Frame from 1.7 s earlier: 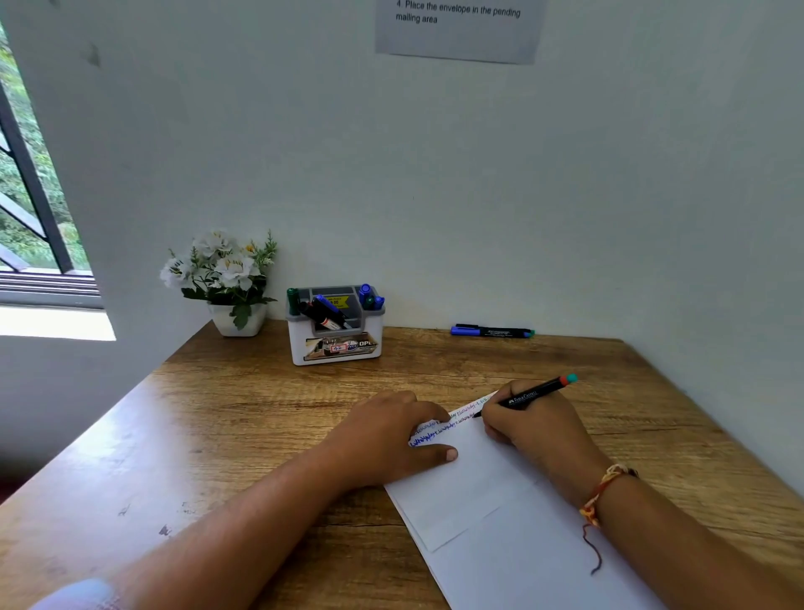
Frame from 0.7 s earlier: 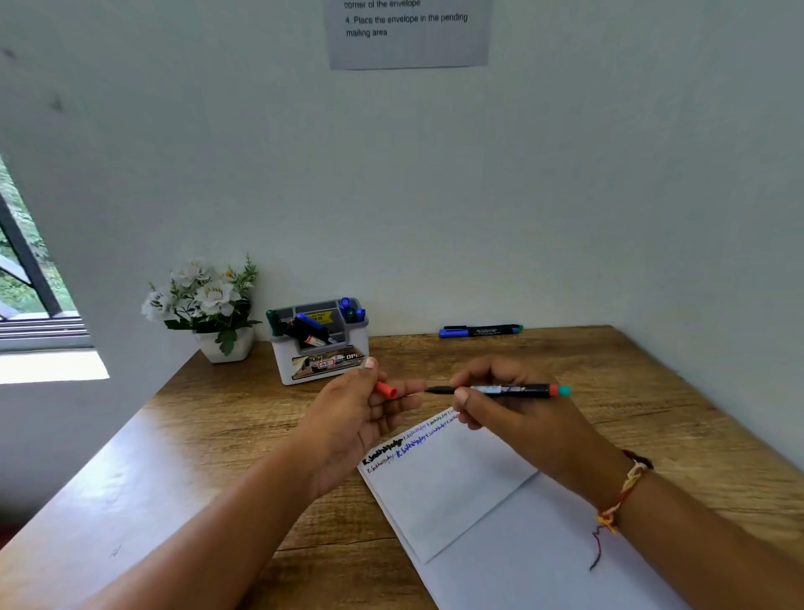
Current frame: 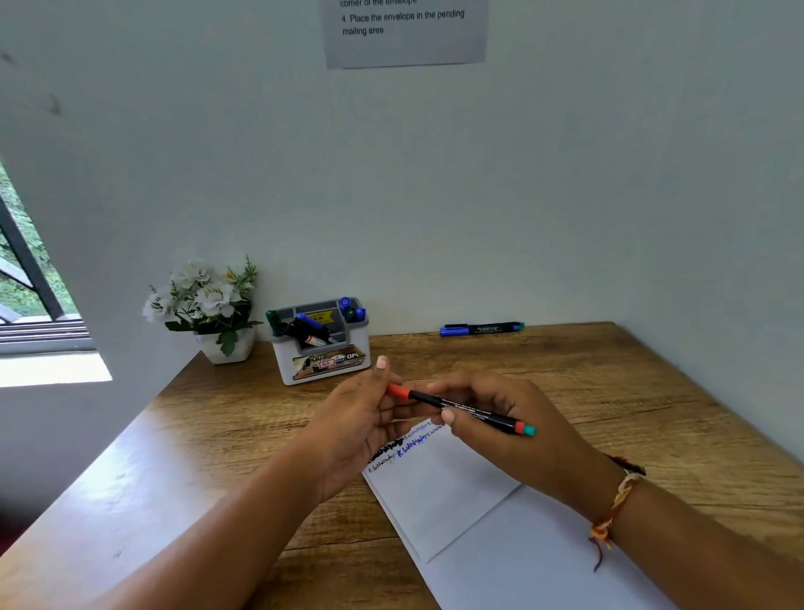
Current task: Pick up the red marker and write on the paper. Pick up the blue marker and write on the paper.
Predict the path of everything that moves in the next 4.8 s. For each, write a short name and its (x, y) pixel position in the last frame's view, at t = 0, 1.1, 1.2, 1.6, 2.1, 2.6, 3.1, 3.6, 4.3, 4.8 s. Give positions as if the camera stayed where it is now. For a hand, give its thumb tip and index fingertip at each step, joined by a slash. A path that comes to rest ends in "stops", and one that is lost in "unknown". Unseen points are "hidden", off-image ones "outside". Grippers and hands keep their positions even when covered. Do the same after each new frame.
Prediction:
red marker with black barrel: (471, 413) (471, 380) (428, 346) (293, 287) (329, 290) (342, 310) stops
red marker cap: (397, 391) (420, 374) (385, 346) (263, 286) (314, 283) (339, 307) stops
left hand: (387, 359)/(410, 385) (405, 366)/(415, 361) (381, 343)/(381, 336) (277, 283)/(248, 279) (315, 286)/(310, 276) (330, 306)/(334, 296) (336, 315)/(337, 299) (427, 431)/(427, 410) (422, 410)/(419, 387) (423, 409)/(420, 387)
right hand: (447, 413)/(429, 389) (467, 361)/(443, 380) (471, 358)/(441, 379) (449, 395)/(444, 402) (442, 413)/(440, 415) (441, 418)/(442, 425) (443, 421)/(442, 425) (482, 379)/(475, 372) (475, 345)/(481, 328) (481, 342)/(483, 334)

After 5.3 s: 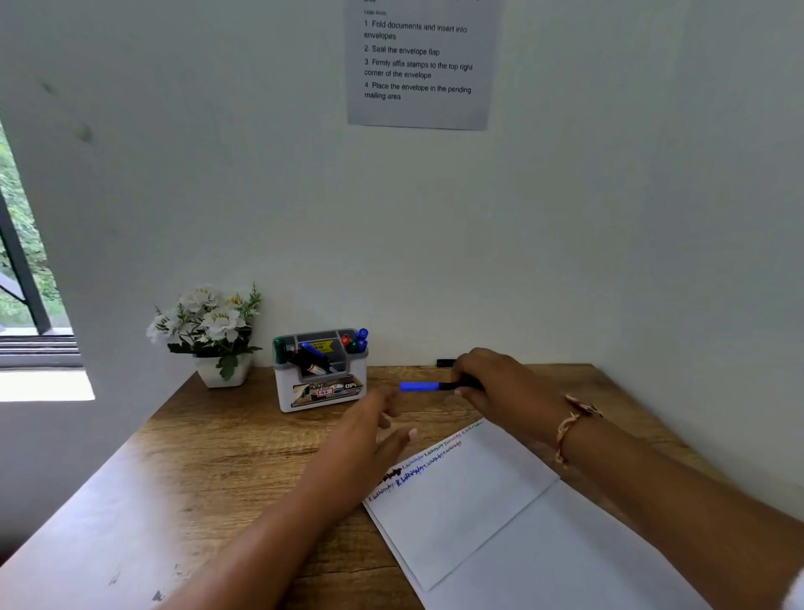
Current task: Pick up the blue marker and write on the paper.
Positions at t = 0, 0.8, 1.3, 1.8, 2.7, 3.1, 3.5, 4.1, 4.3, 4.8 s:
blue marker with black barrel: (448, 386) (464, 450) (474, 434) (541, 415) (513, 428) stops
blue marker cap: (418, 386) (434, 441) (429, 430) (406, 426) (432, 483) stops
left hand: (417, 426)/(405, 394) (440, 448)/(443, 446) (431, 436)/(432, 435) (412, 428)/(424, 410) (439, 481)/(462, 456) stops
right hand: (456, 388)/(455, 381) (441, 449)/(438, 458) (473, 433)/(457, 430) (498, 399)/(489, 408) (478, 439)/(472, 439) (477, 438)/(472, 439) (477, 438)/(474, 441) stops

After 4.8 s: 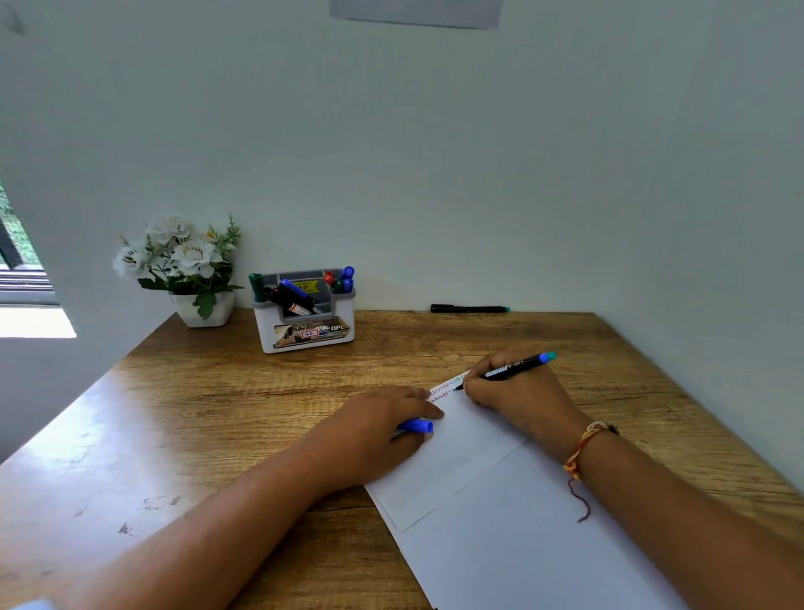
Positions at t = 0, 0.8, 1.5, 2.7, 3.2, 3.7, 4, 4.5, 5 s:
blue marker with black barrel: (509, 371) (510, 370) (511, 370) (516, 367) (518, 365) (519, 364) (519, 363) (527, 358) (532, 340)
blue marker cap: (417, 426) (417, 426) (416, 427) (416, 426) (416, 425) (416, 426) (417, 425) (416, 425) (402, 377)
left hand: (424, 426)/(450, 402) (423, 426)/(449, 400) (424, 426)/(450, 400) (424, 426)/(448, 402) (423, 426)/(448, 402) (425, 426)/(448, 400) (424, 426)/(448, 402) (424, 424)/(449, 400) (422, 382)/(401, 394)
right hand: (472, 383)/(468, 384) (475, 384)/(469, 382) (475, 381)/(470, 382) (482, 380)/(478, 381) (484, 376)/(481, 380) (485, 374)/(482, 379) (481, 379)/(479, 383) (485, 365)/(483, 371) (495, 332)/(487, 335)

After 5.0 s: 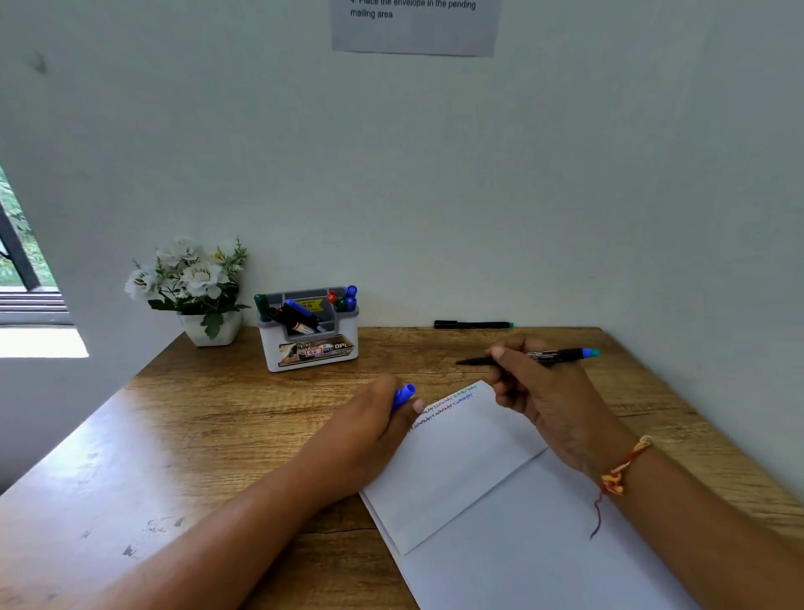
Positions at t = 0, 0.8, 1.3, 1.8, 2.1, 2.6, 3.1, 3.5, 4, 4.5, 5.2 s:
blue marker with black barrel: (533, 357) (489, 385) (473, 396) (468, 390) (402, 307) (325, 260) (338, 261) (336, 273) (345, 278) stops
blue marker cap: (403, 396) (416, 413) (422, 415) (418, 400) (357, 321) (326, 251) (325, 238) (332, 261) (341, 264) (348, 275) (346, 275)
left hand: (424, 401)/(403, 413) (436, 417)/(416, 416) (441, 420)/(420, 420) (440, 407)/(425, 408) (385, 323)/(382, 315) (341, 264)/(327, 268) (341, 244)/(330, 249) (350, 267)/(336, 270) (347, 260)/(346, 267) (342, 262)/(341, 274) (409, 410)/(410, 396)
right hand: (496, 350)/(488, 353) (462, 381)/(444, 394) (450, 397)/(446, 405) (451, 393)/(441, 389) (463, 372)/(449, 365) (440, 422)/(437, 418) (439, 425)/(439, 426) (440, 426)/(439, 425) (442, 428)/(441, 427) (442, 427)/(439, 426) (480, 356)/(485, 342)

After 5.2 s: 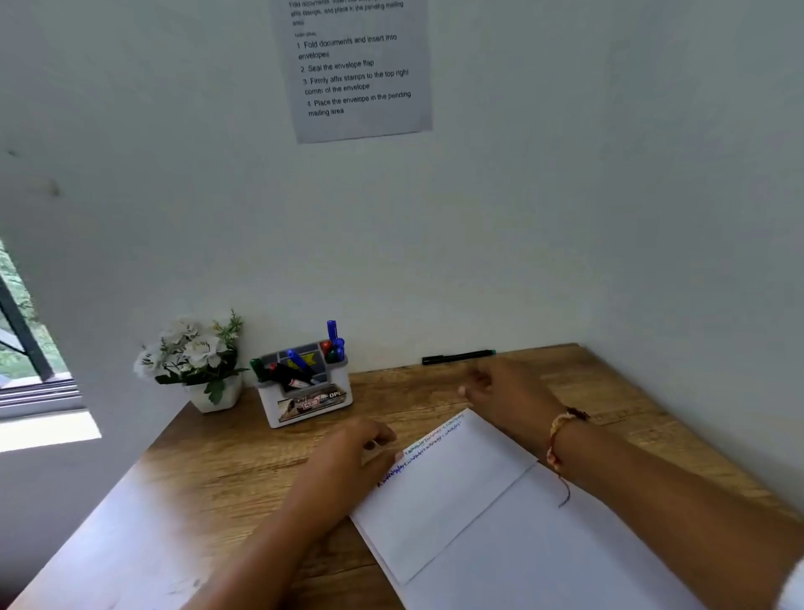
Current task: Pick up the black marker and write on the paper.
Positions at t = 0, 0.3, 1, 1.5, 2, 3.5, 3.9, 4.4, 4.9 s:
black marker: (459, 356) (454, 358) (454, 372) (425, 393) (424, 431) (440, 501) (441, 444) (424, 477) (426, 472)
black marker cap: (433, 360) (433, 360) (437, 372) (398, 389) (398, 424) (351, 421) (341, 434) (345, 455) (344, 455)
left hand: (399, 447)/(399, 434) (394, 439)/(391, 420) (395, 436)/(393, 413) (381, 408)/(378, 393) (392, 423)/(399, 422) (342, 413)/(348, 396) (354, 442)/(367, 445) (368, 491)/(379, 471) (366, 490)/(377, 470)
right hand: (460, 388)/(464, 373) (454, 369)/(458, 349) (456, 370)/(459, 367) (424, 398)/(416, 398) (403, 433)/(403, 442) (394, 494)/(392, 486) (387, 451)/(378, 466) (375, 503)/(363, 495) (377, 499)/(369, 497)

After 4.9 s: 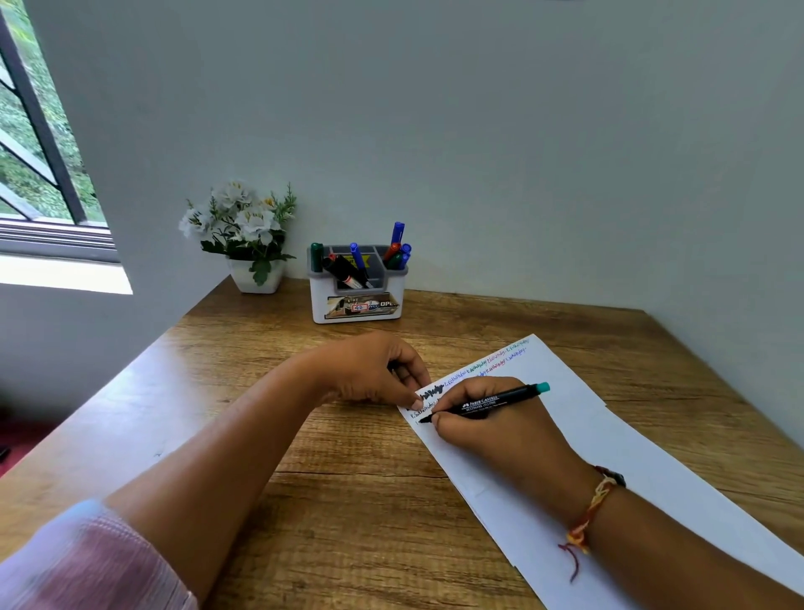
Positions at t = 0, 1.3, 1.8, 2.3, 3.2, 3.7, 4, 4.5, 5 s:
black marker: (487, 402) (489, 405) (493, 400) (495, 399) (500, 396) (500, 396) (501, 395) stops
right hand: (437, 416)/(429, 413) (440, 417)/(435, 413) (445, 413)/(437, 410) (446, 412)/(443, 411) (449, 410)/(447, 408) (450, 410)/(449, 409) (451, 408)/(451, 408) stops

